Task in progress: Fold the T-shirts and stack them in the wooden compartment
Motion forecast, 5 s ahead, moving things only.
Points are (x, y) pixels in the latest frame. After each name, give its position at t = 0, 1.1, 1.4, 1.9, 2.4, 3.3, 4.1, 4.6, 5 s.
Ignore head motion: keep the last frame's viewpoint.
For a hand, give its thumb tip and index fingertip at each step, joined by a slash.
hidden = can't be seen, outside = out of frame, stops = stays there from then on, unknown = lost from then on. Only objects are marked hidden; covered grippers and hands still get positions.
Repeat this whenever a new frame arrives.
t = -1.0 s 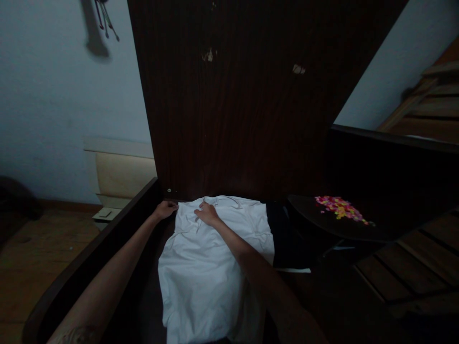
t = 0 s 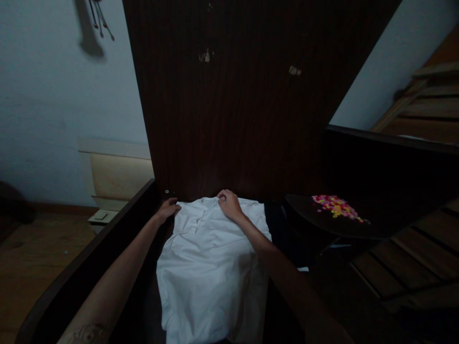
white T-shirt: (212, 261) (212, 256) (212, 256) (214, 258) (217, 262) (222, 261) (221, 256) (220, 267) (223, 276)
right hand: (222, 201)/(217, 200) (241, 196)/(242, 198) (242, 195)/(245, 199) (264, 222)/(271, 237) (273, 258)/(277, 265) (273, 268)/(267, 266) (278, 261)/(268, 258) (285, 262)/(278, 269) (290, 287)/(286, 289)

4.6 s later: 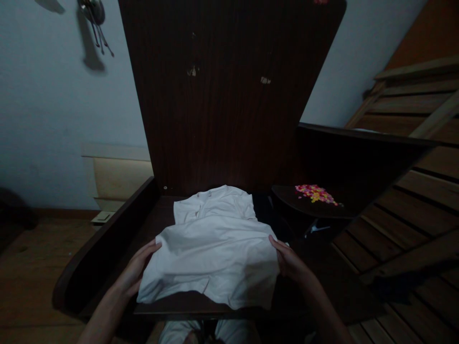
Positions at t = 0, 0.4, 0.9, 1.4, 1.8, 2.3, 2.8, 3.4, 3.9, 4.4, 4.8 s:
white T-shirt: (214, 247) (216, 253) (216, 255) (217, 257) (217, 256) stops
left hand: (165, 248)/(166, 242) (158, 284)/(160, 278) (176, 259)/(166, 259) (171, 231)/(165, 233) (180, 207)/(176, 212) (173, 198)/(172, 200) (174, 201)/(169, 202) (205, 194)/(206, 191) (235, 201)/(235, 195) (230, 204)/(236, 203) (230, 204)/(236, 202)
right hand: (267, 237)/(262, 245) (271, 257)/(269, 260) (267, 258)/(267, 266) (264, 229)/(270, 240) (250, 200)/(252, 202) (248, 195)/(253, 198) (242, 201)/(247, 202) (238, 209)/(241, 208) (240, 209)/(239, 210) (249, 198)/(243, 196) (249, 197)/(249, 197)

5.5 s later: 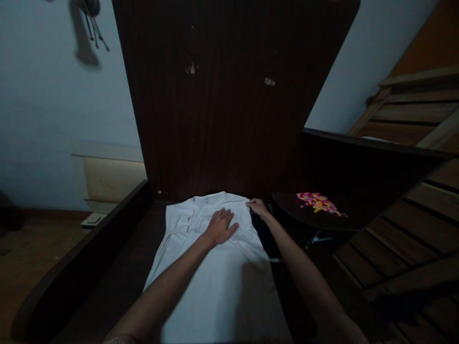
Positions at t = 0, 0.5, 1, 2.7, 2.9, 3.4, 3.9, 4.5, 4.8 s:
left hand: (237, 225)/(235, 216) (162, 211)/(163, 210) (173, 212)/(171, 211) (176, 205)/(170, 202) (177, 206)/(175, 205) (177, 208)/(176, 203) (176, 209)/(175, 203) (178, 207)/(176, 204) (176, 204)/(172, 198)
right hand: (246, 204)/(249, 205) (246, 200)/(246, 197) (186, 218)/(186, 213) (189, 220)/(191, 205) (187, 221)/(185, 211) (185, 234)/(181, 231) (178, 234)/(180, 232) (229, 200)/(228, 201) (245, 203)/(248, 204)

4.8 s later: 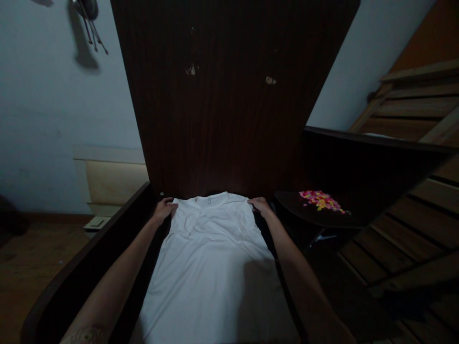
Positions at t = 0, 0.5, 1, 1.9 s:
white T-shirt: (214, 265) (213, 264) (214, 264) (219, 276)
right hand: (247, 203)/(251, 204) (241, 201)/(248, 202) (241, 199)/(251, 202) (214, 205)/(216, 204)

